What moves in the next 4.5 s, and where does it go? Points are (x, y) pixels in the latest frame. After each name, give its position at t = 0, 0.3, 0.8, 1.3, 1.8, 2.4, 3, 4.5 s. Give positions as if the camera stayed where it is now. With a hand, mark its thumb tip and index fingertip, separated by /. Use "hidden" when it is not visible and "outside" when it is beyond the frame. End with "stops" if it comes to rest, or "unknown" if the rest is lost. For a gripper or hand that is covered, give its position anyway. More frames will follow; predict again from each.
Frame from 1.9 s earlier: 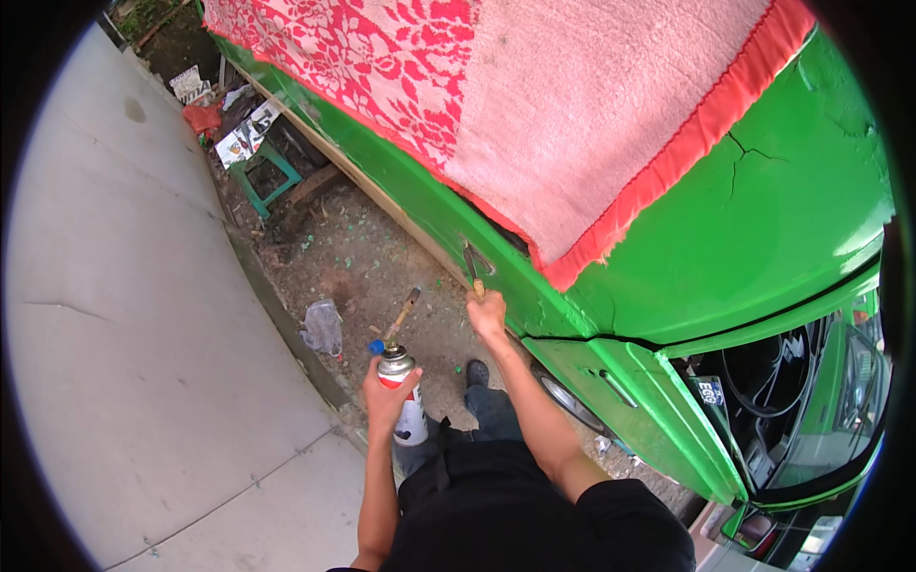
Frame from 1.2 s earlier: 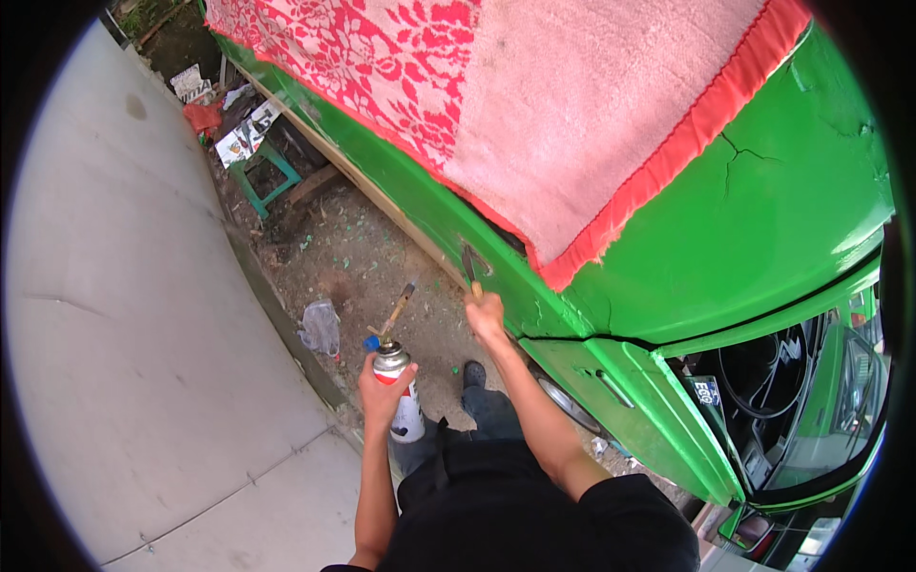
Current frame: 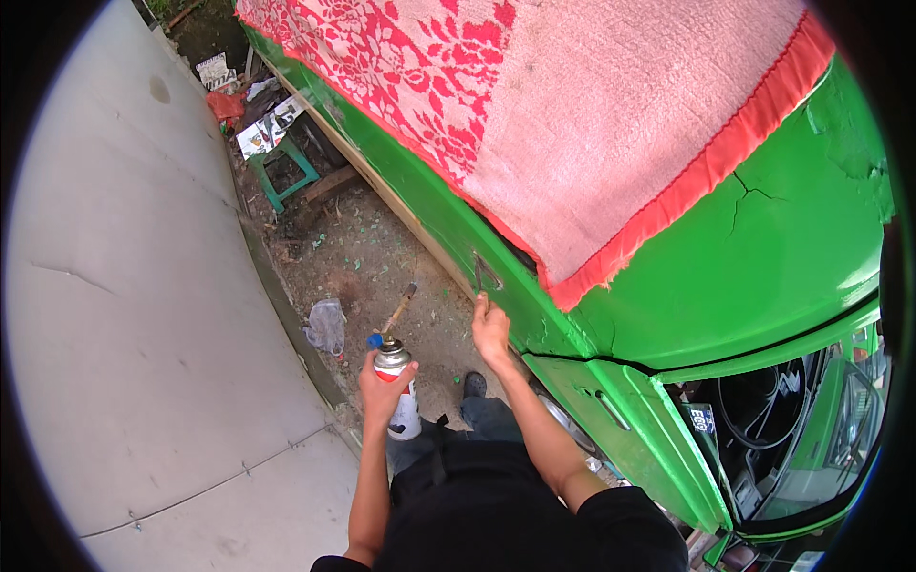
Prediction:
white butane canister with torch nozzle: (395, 378) (387, 372) (382, 354) (385, 359) (383, 362) (382, 373) stops
metal scraper with wooden handle: (479, 287) (476, 287) (484, 295) (484, 285) (477, 281) (475, 276) (461, 261) (469, 282)
left hand: (415, 365)/(390, 353) (407, 354)/(383, 341) (405, 346)/(383, 329) (407, 351)/(384, 335) (406, 354)/(386, 339) (404, 363)/(384, 350) (397, 359)/(373, 342) (405, 361)/(383, 344)
right hand: (481, 295)/(480, 307) (476, 288)/(474, 296) (482, 298)/(481, 307) (484, 289)/(478, 307) (478, 283)/(478, 302) (474, 277)/(474, 297) (458, 260)/(462, 278) (466, 283)/(468, 299)

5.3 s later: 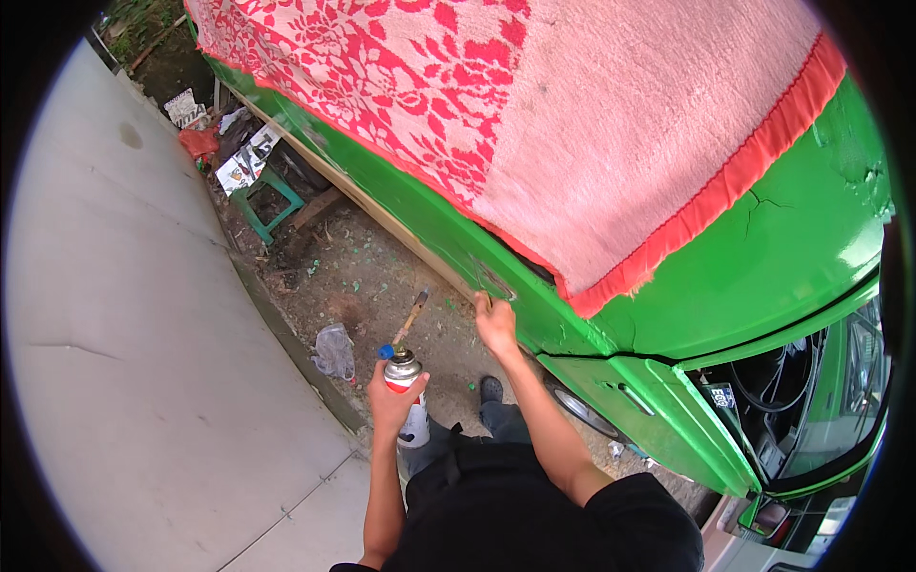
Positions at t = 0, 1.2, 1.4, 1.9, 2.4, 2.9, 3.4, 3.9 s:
white butane canister with torch nozzle: (405, 386) (403, 379) (400, 379) (413, 380) (447, 382) (448, 381) (442, 377) (427, 366)
metal scraper with wooden handle: (479, 289) (474, 284) (477, 286) (500, 312) (514, 333) (514, 327) (512, 322) (508, 321)
left hand: (427, 375)/(400, 360) (426, 366)/(397, 354) (421, 366)/(391, 355) (437, 369)/(410, 354) (473, 375)/(451, 357) (475, 377)/(452, 357) (468, 375)/(446, 355) (453, 363)/(434, 342)
right hand: (477, 288)/(479, 301) (473, 289)/(476, 296) (473, 288)/(477, 294) (502, 315)/(499, 334) (519, 337)/(511, 355) (517, 333)/(511, 350) (512, 323)/(505, 339) (506, 319)/(501, 334)

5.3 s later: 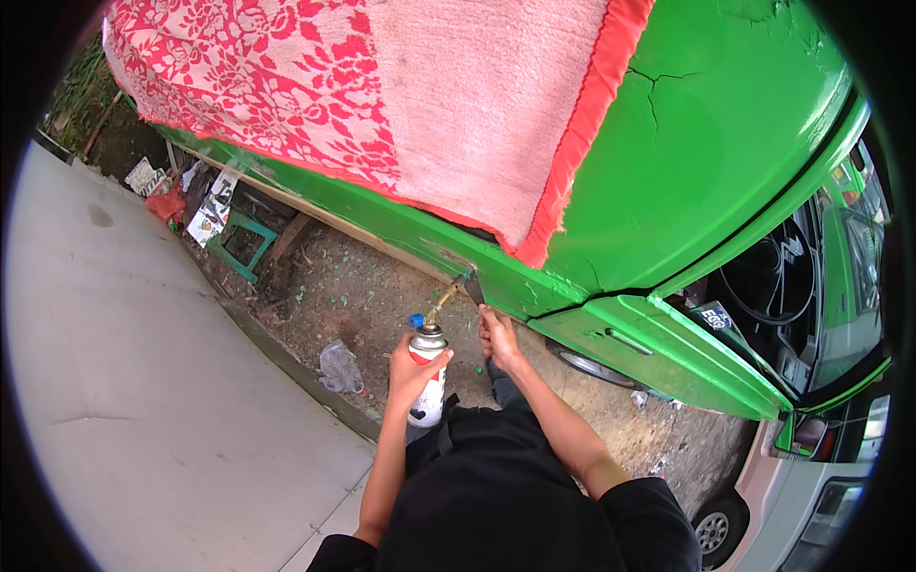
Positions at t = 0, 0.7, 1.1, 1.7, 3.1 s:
white butane canister with torch nozzle: (428, 365) (399, 361) (378, 363) (389, 362) (405, 350)
metal scraper with wooden handle: (479, 300) (467, 307) (462, 297) stops
left hand: (451, 354)/(432, 342) (421, 354)/(404, 342) (398, 357)/(383, 340) (411, 358)/(396, 342) (428, 344)/(412, 330)
right hand: (484, 304)/(484, 325) (457, 314)/(464, 326) (448, 303)/(454, 319) (448, 309)/(450, 323) (452, 309)/(458, 321)

